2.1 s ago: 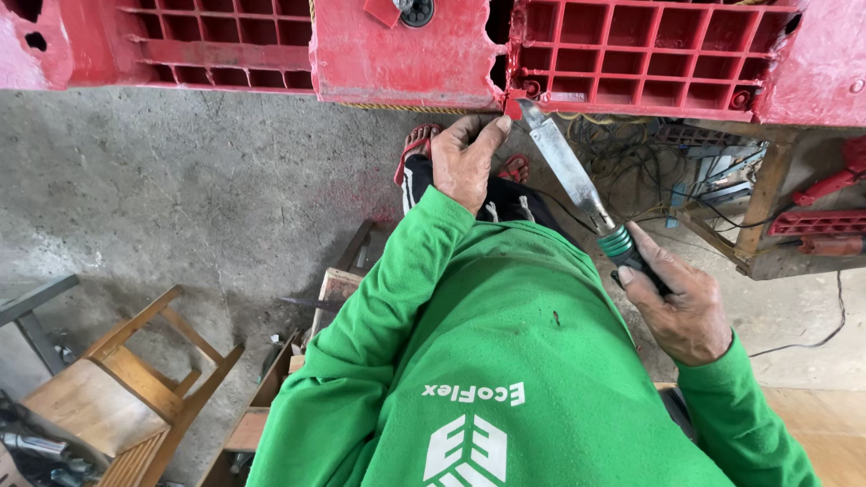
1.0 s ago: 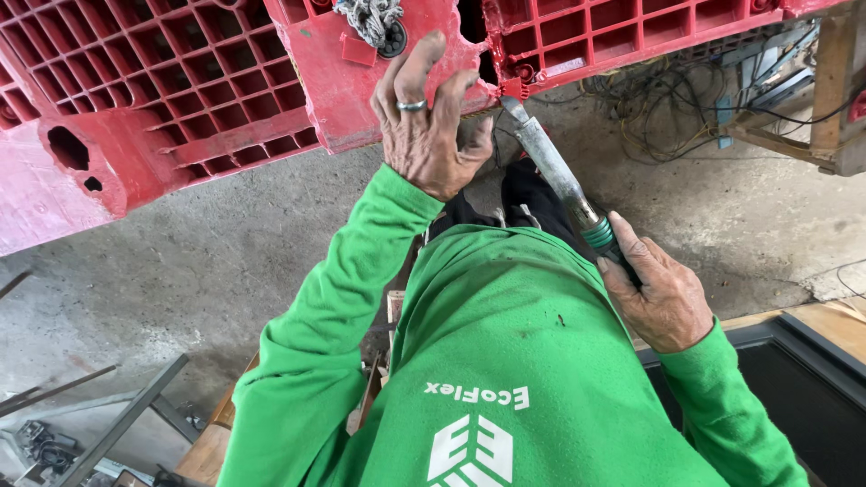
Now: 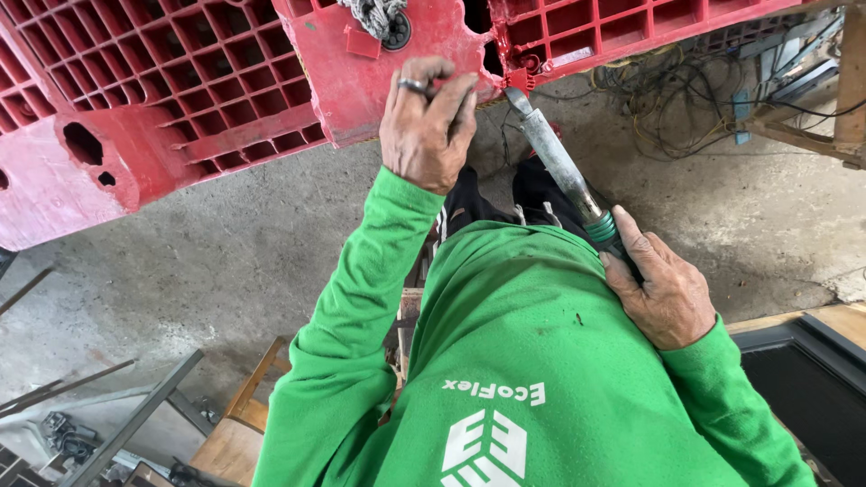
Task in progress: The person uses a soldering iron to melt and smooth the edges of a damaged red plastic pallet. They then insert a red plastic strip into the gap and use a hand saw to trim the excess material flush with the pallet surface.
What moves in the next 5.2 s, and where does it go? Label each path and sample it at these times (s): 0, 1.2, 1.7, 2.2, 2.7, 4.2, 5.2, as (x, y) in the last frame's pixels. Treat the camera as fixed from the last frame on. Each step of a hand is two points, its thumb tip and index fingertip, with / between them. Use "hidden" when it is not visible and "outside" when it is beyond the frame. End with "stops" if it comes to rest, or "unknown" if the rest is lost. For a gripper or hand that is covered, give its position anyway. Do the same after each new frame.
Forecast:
soldering iron with green handle: (585, 204) (574, 213) (560, 212) (558, 213) (558, 215) (577, 213) (548, 223)
left hand: (475, 96)/(473, 77) (495, 84)/(508, 59) (506, 77)/(517, 53) (508, 82)/(519, 60) (504, 87)/(514, 66) (487, 85)/(503, 63) (496, 124)/(504, 120)
right hand: (603, 265)/(620, 208) (588, 273)/(608, 221) (564, 268)/(588, 222) (562, 271)/(586, 222) (564, 273)/(589, 222) (599, 279)/(605, 224) (579, 279)/(534, 265)

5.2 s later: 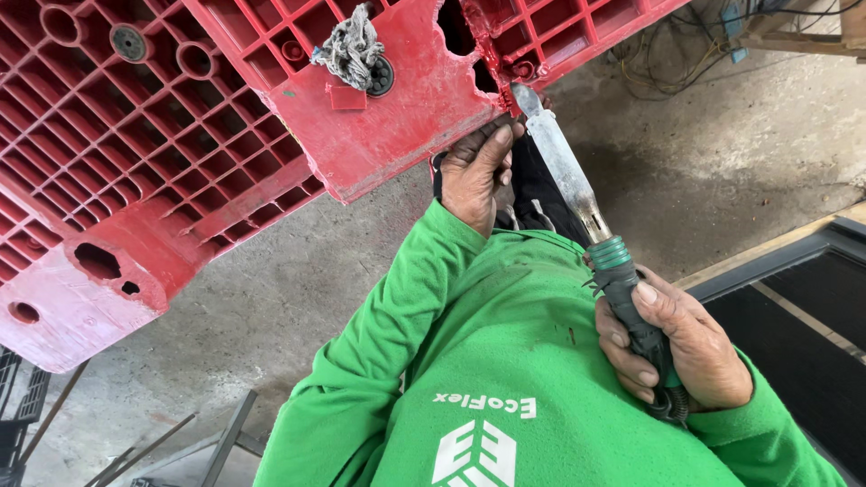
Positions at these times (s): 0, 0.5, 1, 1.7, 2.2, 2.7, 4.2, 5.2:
soldering iron with green handle: (597, 230) (581, 232) (592, 235) (589, 235) (589, 234) (590, 230) (619, 256) (596, 264)
left hand: (503, 135)/(510, 126) (499, 136)/(503, 128) (454, 147)/(458, 130) (448, 86)/(448, 67) (451, 84)/(451, 64) (472, 85)/(489, 63) (547, 62)/(583, 61) (539, 43)/outside
right hand: (653, 285)/(595, 276) (629, 294)/(614, 243) (626, 298)/(611, 236) (636, 291)/(608, 242) (627, 291)/(609, 241) (618, 302)/(619, 240) (633, 326)/(646, 263) (615, 323)/(620, 274)

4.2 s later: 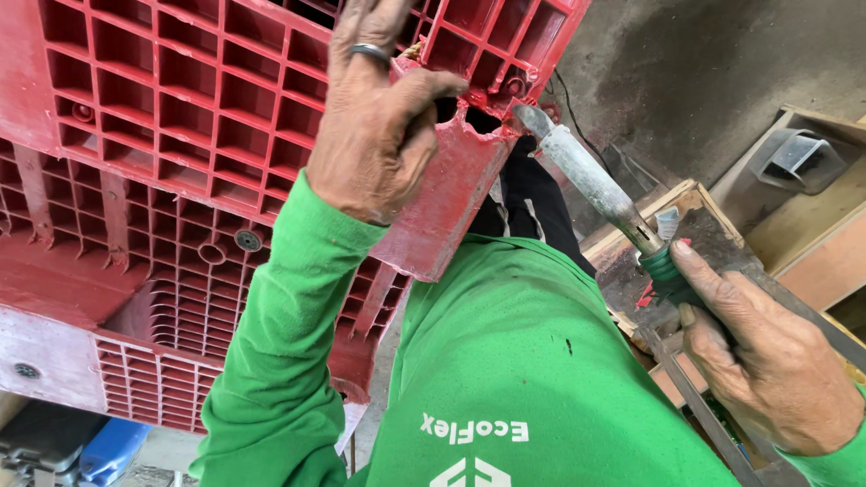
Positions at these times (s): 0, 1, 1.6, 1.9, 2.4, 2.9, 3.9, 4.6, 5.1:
soldering iron with green handle: (644, 241) (629, 248) (652, 250) (651, 261) (636, 236) (631, 233) (633, 215) (639, 220) (629, 221)
left hand: (420, 111)/(454, 85) (409, 85)/(414, 9) (400, 76)/(398, 2) (400, 78)/(399, 5) (422, 76)/(417, 9) (416, 56)/outside (421, 60)/outside (418, 64)/outside (406, 40)/(417, 1)
right hand: (691, 324)/(681, 245) (672, 318)/(666, 250) (710, 324)/(695, 262) (697, 341)/(696, 280) (683, 303)/(676, 247) (672, 299)/(663, 231) (682, 283)/(670, 225) (680, 287)/(669, 230) (688, 292)/(670, 239)

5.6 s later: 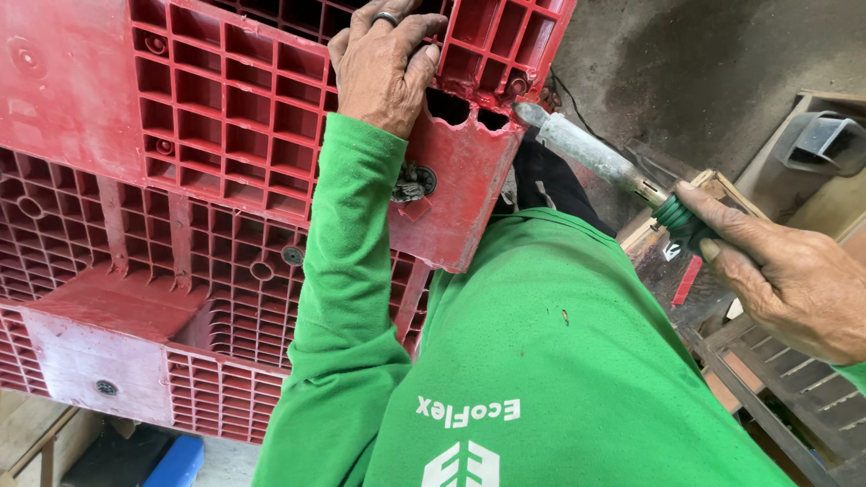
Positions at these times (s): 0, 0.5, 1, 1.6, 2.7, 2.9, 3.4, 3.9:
soldering iron with green handle: (651, 195) (655, 189) (657, 184) (653, 193) (689, 141) (697, 155) (671, 168) (665, 157)
left hand: (434, 50)/(439, 16) (435, 57)/(437, 19) (435, 59)/(435, 20) (431, 45)/(434, 15) (518, 179)/(526, 171) (461, 164)/(467, 155) (430, 143)/(433, 136) (429, 134)/(423, 124)
right hand: (699, 255)/(683, 192) (704, 244)/(695, 194) (709, 243)/(687, 178) (709, 251)/(688, 189) (745, 220)/(741, 137) (778, 221)/(751, 139) (751, 224)/(714, 141) (748, 210)/(711, 130)

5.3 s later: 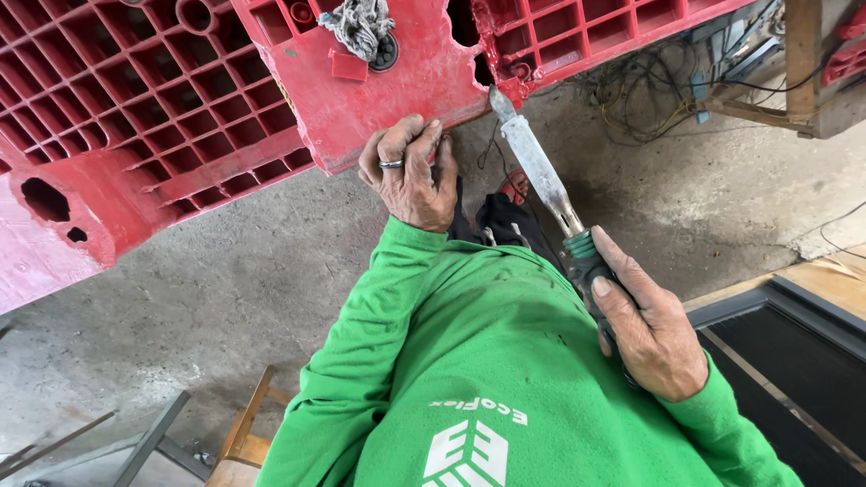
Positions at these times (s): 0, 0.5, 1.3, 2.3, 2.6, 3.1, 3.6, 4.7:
soldering iron with green handle: (570, 223) (567, 220) (623, 189) (619, 185) (611, 192) (616, 189) (613, 197) (617, 196)
left hand: (448, 142)/(439, 123) (438, 113)/(447, 89) (500, 159)/(495, 153) (494, 146)/(499, 141) (492, 145)/(496, 141) (490, 141)/(473, 138) (486, 112)/(476, 108) (502, 122)/(470, 111)
right hand: (600, 288)/(597, 235) (590, 282)/(591, 226) (675, 246)/(657, 185) (670, 243)/(656, 184) (670, 249)/(646, 188) (663, 244)/(653, 187) (654, 253)/(647, 195) (662, 255)/(651, 196)

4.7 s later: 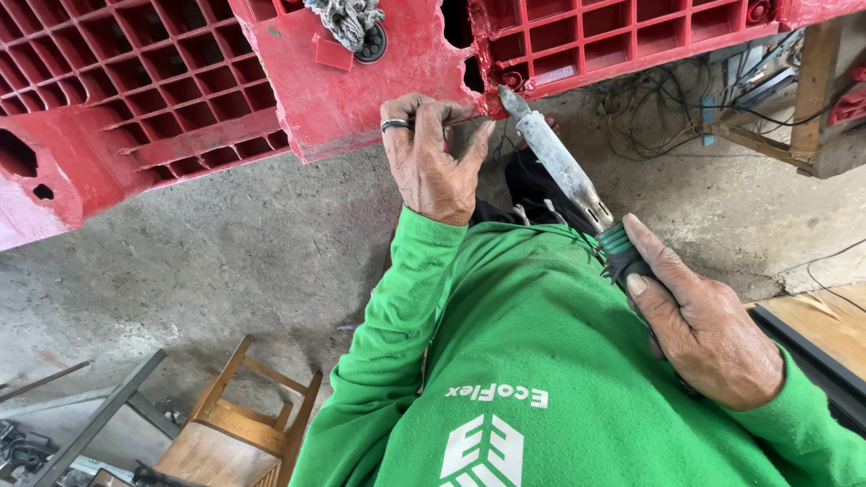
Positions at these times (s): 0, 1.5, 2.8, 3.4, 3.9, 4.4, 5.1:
soldering iron with green handle: (602, 221) (639, 162) (611, 204) (643, 187) (598, 207) (605, 204) (618, 209)
left hand: (489, 128)/(456, 113) (485, 131)/(456, 110) (489, 120)/(457, 104) (481, 125)/(466, 110) (475, 124)/(478, 121) (470, 63)/(467, 49) (495, 19)/outside
right hand: (638, 289)/(637, 224) (703, 211)/(683, 161) (645, 266)/(644, 193) (686, 246)/(687, 185) (636, 285)/(636, 199) (613, 283)/(631, 199) (642, 286)/(652, 218)

